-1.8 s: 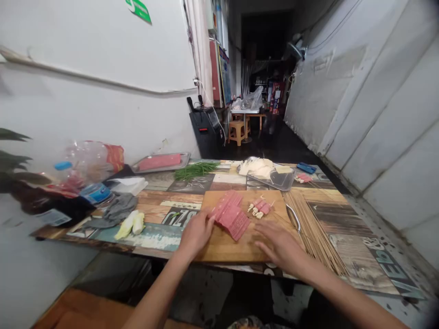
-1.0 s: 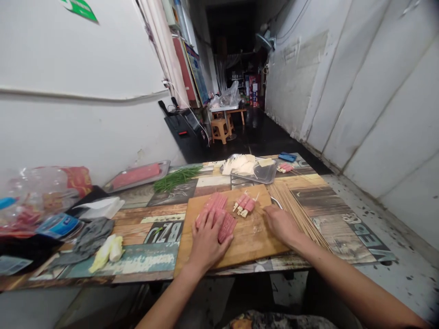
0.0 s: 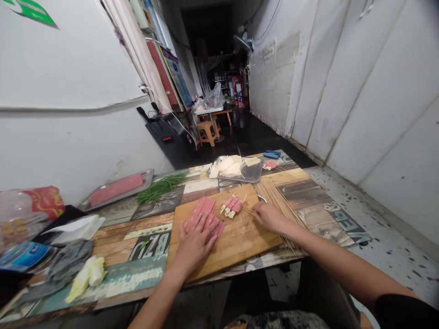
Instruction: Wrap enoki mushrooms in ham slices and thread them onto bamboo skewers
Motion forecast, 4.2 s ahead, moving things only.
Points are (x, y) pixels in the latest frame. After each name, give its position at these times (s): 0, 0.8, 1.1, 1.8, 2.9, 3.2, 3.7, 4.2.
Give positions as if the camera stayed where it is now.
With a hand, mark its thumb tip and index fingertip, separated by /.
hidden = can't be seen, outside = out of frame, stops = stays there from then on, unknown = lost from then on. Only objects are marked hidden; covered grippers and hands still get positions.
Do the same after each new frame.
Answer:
bamboo skewer: hidden (280, 195) (261, 216) (257, 232) (256, 230) stops
left hand: (215, 235)/(219, 221) (222, 228)/(226, 213) (235, 214)/(234, 202) (235, 215)/(232, 205) (233, 214)/(232, 205) (232, 215)/(231, 206) stops
right hand: (256, 210)/(255, 214) (288, 200)/(290, 205) (274, 225)/(268, 222) (273, 250)/(264, 244) (272, 249)/(263, 243) (273, 248)/(262, 241) (274, 248)/(261, 242) (274, 245)/(263, 242)

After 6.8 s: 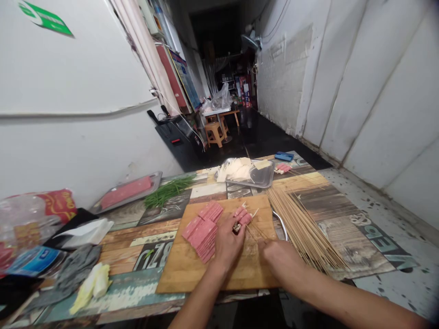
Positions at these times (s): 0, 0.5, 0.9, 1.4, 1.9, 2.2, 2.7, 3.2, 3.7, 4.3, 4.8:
skewer of ham and enoki rolls: (241, 218) (241, 217) (242, 217) (247, 211) (289, 170) stops
bamboo skewer: (255, 236) (251, 233) (256, 232) (263, 231) (303, 180) (299, 181) hidden hidden hidden hidden hidden
stack of ham slices: (211, 212) (211, 212) (211, 212) (211, 212) (211, 212) (211, 212) (211, 212) (211, 211) (210, 212) (212, 206) (235, 216)
stack of ham slices: (201, 238) (201, 238) (201, 238) (201, 238) (201, 238) (201, 238) (201, 238) (204, 239) (205, 239) (208, 239) (206, 246)
left hand: (244, 223)/(245, 216) (244, 223)/(245, 216) (244, 225)/(243, 216) (243, 227)/(237, 211) (239, 228)/(236, 213) (241, 228)/(243, 217) (203, 255)/(191, 236) (204, 248)/(190, 223) (206, 251)/(200, 228) (216, 250)/(210, 225) (219, 234)/(220, 228)
right hand: (271, 254)/(263, 255) (265, 245)/(257, 243) unknown

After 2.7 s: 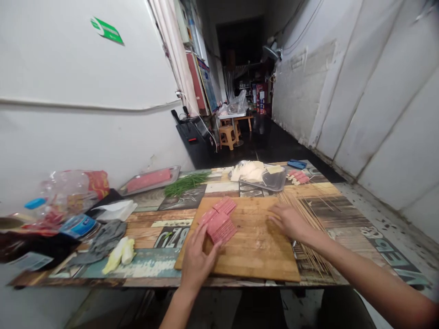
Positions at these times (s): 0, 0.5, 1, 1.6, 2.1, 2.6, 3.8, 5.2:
stack of ham slices: (224, 207) (224, 206) (224, 206) (227, 200) (247, 212) (248, 213) (251, 219) (254, 218)
stack of ham slices: (219, 228) (219, 227) (220, 228) (223, 227) (222, 233) (218, 232) (207, 213) (207, 213)
left hand: (218, 241)/(209, 222) (219, 236)/(208, 212) (220, 239)/(216, 218) (229, 239)/(225, 216) (233, 225)/(233, 220) (230, 219)/(224, 222) (242, 216)/(248, 209) (250, 209)/(253, 212)
right hand: (270, 215)/(267, 212) (228, 203)/(224, 197) (220, 202)/(222, 199) (223, 195)/(225, 192) (246, 202)/(247, 206) (249, 203)/(249, 204) (246, 213)/(248, 214) (252, 207)/(255, 211)

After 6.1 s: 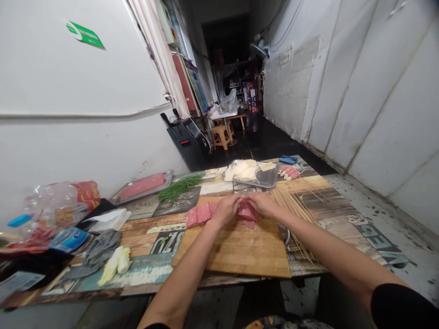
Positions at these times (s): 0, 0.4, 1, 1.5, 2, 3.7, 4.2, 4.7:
single ham slice: (243, 204) (240, 198) (245, 232) (244, 230) (245, 232) stops
bunch of enoki mushrooms: hidden hidden hidden hidden hidden (216, 197) (220, 207) (220, 207)
small bundle of enoki mushrooms: hidden hidden hidden (236, 175) (227, 172) (269, 182) (259, 198) (251, 206)
left hand: (241, 200)/(243, 200) (236, 195)/(239, 197) (247, 252)/(250, 237) (248, 251)/(248, 232) (243, 246)/(242, 228) (232, 201)/(230, 208) (255, 204)/(259, 200) (250, 208)/(254, 217)
right hand: (248, 200)/(246, 202) (247, 202)/(241, 198) (289, 204)/(288, 207) (239, 177)/(238, 178) (228, 171)/(228, 173) (281, 168)/(282, 170) (267, 186)/(264, 190) unknown

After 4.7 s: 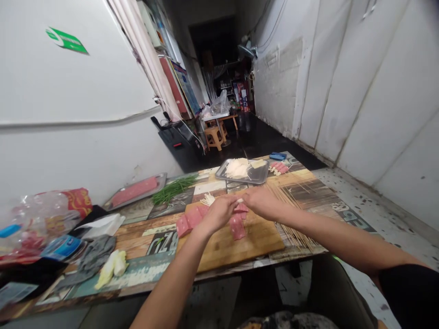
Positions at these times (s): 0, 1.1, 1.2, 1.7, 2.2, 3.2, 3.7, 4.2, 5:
small bundle of enoki mushrooms: (239, 201) (236, 216) (235, 220) (238, 230) (237, 228) (236, 233) hidden hidden hidden
left hand: (238, 203)/(242, 211) (235, 216)/(239, 215) (236, 222)/(237, 220) (236, 237)/(242, 232) (236, 237)/(241, 232) (238, 237)/(239, 239) (236, 233)/(236, 240) (235, 241)/(238, 236) (233, 233)/(235, 233)

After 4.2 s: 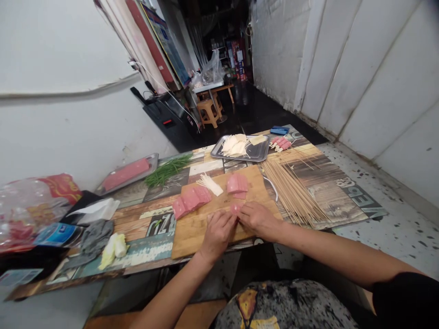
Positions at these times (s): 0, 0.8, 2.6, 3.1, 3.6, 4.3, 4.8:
single ham slice: (235, 209) (233, 209) (233, 205) (235, 204) (233, 201) (236, 200) (237, 202)
bamboo skewer: hidden hidden hidden hidden hidden (288, 173) (264, 209)
left hand: (236, 222)/(239, 216) (234, 213)/(235, 214) (235, 207)/(236, 213) (237, 205)/(238, 207) (237, 206)/(240, 203) (239, 207)/(242, 203) (241, 209)/(243, 203)

